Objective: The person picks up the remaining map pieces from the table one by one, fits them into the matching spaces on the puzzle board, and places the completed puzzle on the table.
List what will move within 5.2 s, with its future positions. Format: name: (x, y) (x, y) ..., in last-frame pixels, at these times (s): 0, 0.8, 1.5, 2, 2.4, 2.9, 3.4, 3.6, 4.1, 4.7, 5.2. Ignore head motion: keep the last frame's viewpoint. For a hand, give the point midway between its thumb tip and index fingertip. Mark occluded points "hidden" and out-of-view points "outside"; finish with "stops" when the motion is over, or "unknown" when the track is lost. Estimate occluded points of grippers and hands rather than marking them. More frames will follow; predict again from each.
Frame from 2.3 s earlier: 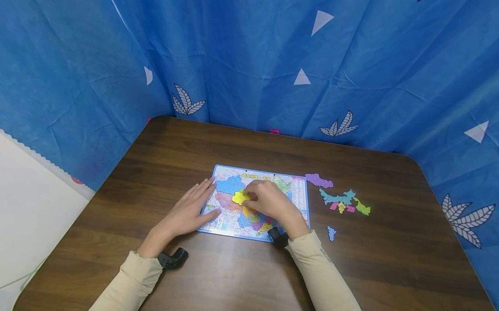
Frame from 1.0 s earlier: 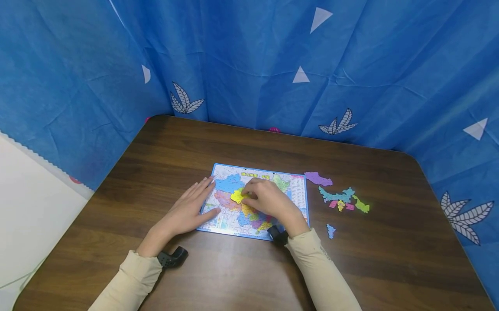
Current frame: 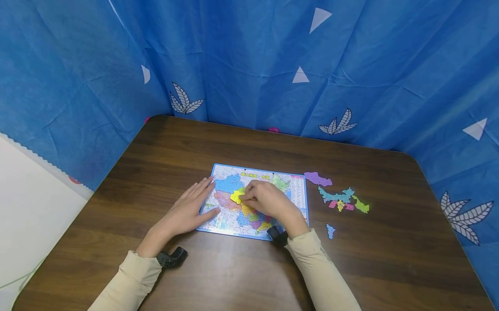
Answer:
right hand: (240, 205) (239, 202) (239, 202) (240, 203) (241, 202) (252, 193) (261, 187) (265, 185) (275, 179) (291, 174) (303, 171)

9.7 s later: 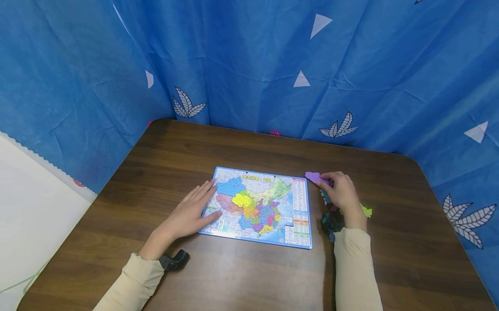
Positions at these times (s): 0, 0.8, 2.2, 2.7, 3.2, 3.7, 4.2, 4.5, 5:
purple map puzzle piece: (317, 179) (315, 172) (294, 170) (286, 172) (278, 173) (271, 175) (263, 179) (258, 182) (250, 187)
right hand: (322, 182) (321, 176) (299, 174) (290, 175) (281, 176) (273, 179) (265, 184) (260, 186) (250, 191)

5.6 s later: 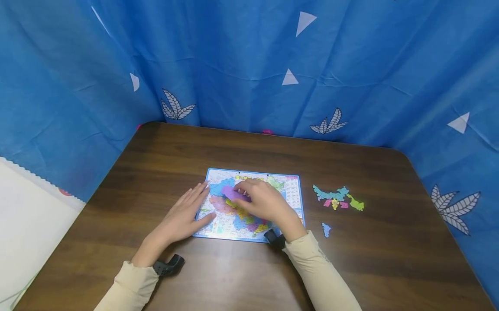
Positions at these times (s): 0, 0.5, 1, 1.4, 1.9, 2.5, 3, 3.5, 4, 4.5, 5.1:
purple map puzzle piece: (234, 195) (226, 200) (221, 202) stops
right hand: (232, 198) (225, 203) (220, 205) (218, 207) (218, 207) (216, 206) (216, 207) (219, 208) (226, 203) (237, 203) (258, 200)

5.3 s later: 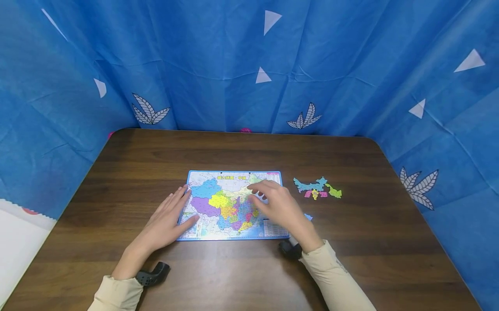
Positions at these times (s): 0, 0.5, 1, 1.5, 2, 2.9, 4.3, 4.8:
right hand: (248, 196) (266, 191) (287, 183) (299, 179) (308, 179) (317, 182) stops

